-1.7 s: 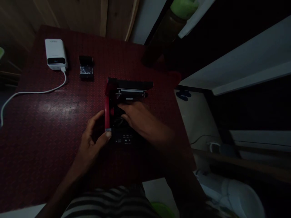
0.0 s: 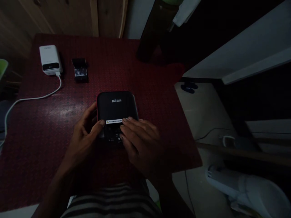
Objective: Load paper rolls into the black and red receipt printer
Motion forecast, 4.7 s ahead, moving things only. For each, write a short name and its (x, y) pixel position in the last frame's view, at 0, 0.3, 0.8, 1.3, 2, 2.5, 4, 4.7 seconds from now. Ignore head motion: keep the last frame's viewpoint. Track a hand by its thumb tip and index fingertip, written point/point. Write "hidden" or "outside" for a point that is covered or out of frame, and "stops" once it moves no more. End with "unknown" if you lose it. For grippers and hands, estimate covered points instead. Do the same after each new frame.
black paper roll with white ends: (116, 114) (116, 114) (116, 114) (116, 114) (112, 111) (112, 110) (143, 102) (143, 102)
black paper roll with white ends: hidden hidden hidden hidden hidden hidden (145, 130) (111, 112)
left hand: (107, 117)/(101, 102) (102, 122)/(99, 107) (105, 126)/(99, 109) (104, 126)/(99, 108) (103, 127)/(98, 110) stops
right hand: (125, 133)/(117, 129) (133, 136)/(128, 125) (144, 138)/(139, 130) (143, 136)/(139, 129) (114, 110)/(107, 107) (115, 115)/(111, 111) (143, 133)/(139, 125) (117, 109)/(112, 113)

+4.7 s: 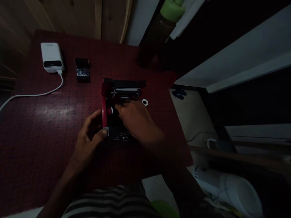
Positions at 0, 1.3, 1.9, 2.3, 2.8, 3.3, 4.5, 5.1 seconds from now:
black paper roll with white ends: (115, 111) (129, 117) (129, 117) (129, 117) (129, 117) (129, 117) (115, 111) (151, 129)
right hand: (120, 109)/(115, 114) (130, 126)/(125, 134) (128, 132)/(125, 132) (129, 134)/(127, 130) (127, 144)/(133, 129) (128, 141)/(131, 130) (123, 113)/(113, 111) (147, 132)/(146, 124)

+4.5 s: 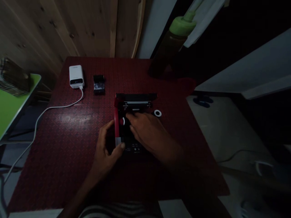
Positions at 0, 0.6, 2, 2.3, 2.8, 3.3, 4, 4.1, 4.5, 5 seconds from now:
black paper roll with white ends: (157, 114) (157, 114) (146, 127) (128, 123) (129, 122) (134, 124) stops
black paper roll with white ends: (127, 122) (167, 143) (160, 141) stops
left hand: (124, 140)/(115, 121) (123, 140)/(115, 121) (123, 141)/(115, 121) (123, 141)/(116, 121) (124, 141)/(117, 120) (117, 134)/(113, 119) (123, 123)/(115, 110) (123, 127)/(114, 113) (125, 127)/(117, 115) (123, 136)/(116, 120)
right hand: (135, 124)/(125, 122) (161, 145)/(161, 137) (151, 131)/(141, 124) (133, 123)/(127, 125) (132, 123)/(120, 124) (138, 133)/(131, 141) (144, 142)/(135, 144) (143, 142)/(134, 144) (141, 143)/(135, 139) (148, 147)/(155, 130)

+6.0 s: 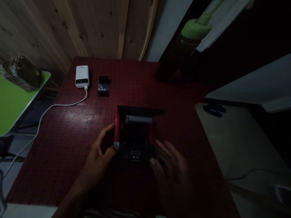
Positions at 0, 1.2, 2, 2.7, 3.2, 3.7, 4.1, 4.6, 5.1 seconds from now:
black and red receipt printer: (135, 136) (134, 131) (134, 132) (132, 130) (133, 132) stops
black paper roll with white ends: (135, 131) (129, 127) (171, 135) (167, 128) stops
black paper roll with white ends: (161, 151) (161, 151) (161, 151) (161, 151) (161, 150) (131, 129) (131, 127) (131, 128) (134, 129)
left hand: (120, 142)/(117, 124) (118, 142)/(117, 124) (120, 141)/(118, 124) (117, 143)/(115, 122) (118, 142)/(117, 123) (116, 143)/(116, 125) (117, 142)/(116, 124) (117, 142)/(116, 125) (116, 91)/(125, 97)
right hand: (152, 154)/(161, 142) (133, 126)/(127, 125) (166, 135)/(162, 116) (162, 135)/(167, 123) (158, 152)/(155, 144) (137, 130)/(130, 128) (136, 127)/(129, 130) (132, 138)/(126, 144) (142, 144)/(132, 147)

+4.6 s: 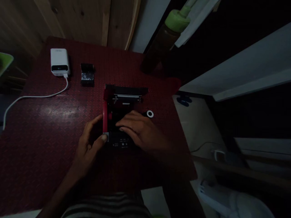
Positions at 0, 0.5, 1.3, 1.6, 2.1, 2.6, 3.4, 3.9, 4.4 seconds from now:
black paper roll with white ends: (119, 117) (122, 119) (122, 119) (122, 119) (122, 119) (122, 119) (118, 118) (157, 140) (147, 138)
left hand: (106, 132)/(103, 116) (102, 77)/(112, 86) (111, 123)/(106, 107) (107, 129)/(103, 114) (110, 130)/(106, 114) (109, 130)/(104, 114) stops
right hand: (120, 127)/(115, 134) (130, 131)/(121, 136) (128, 140)/(119, 137) (137, 143)/(134, 133) (139, 144)/(141, 130) (143, 141)/(140, 130) (119, 121)/(114, 120) (153, 143)/(154, 134) (154, 146)/(151, 133)

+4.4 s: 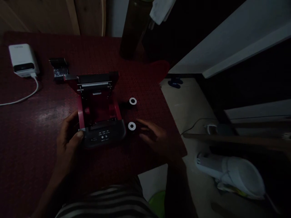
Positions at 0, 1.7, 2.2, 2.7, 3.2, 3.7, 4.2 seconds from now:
black paper roll with white ends: (131, 103) hidden (95, 112) hidden hidden hidden hidden
left hand: (83, 127)/(81, 111) (83, 129)/(80, 112) (72, 116)/(69, 102) (73, 86)/(78, 92) (88, 119)/(82, 103) (83, 125)/(80, 108) (86, 126)/(82, 109)

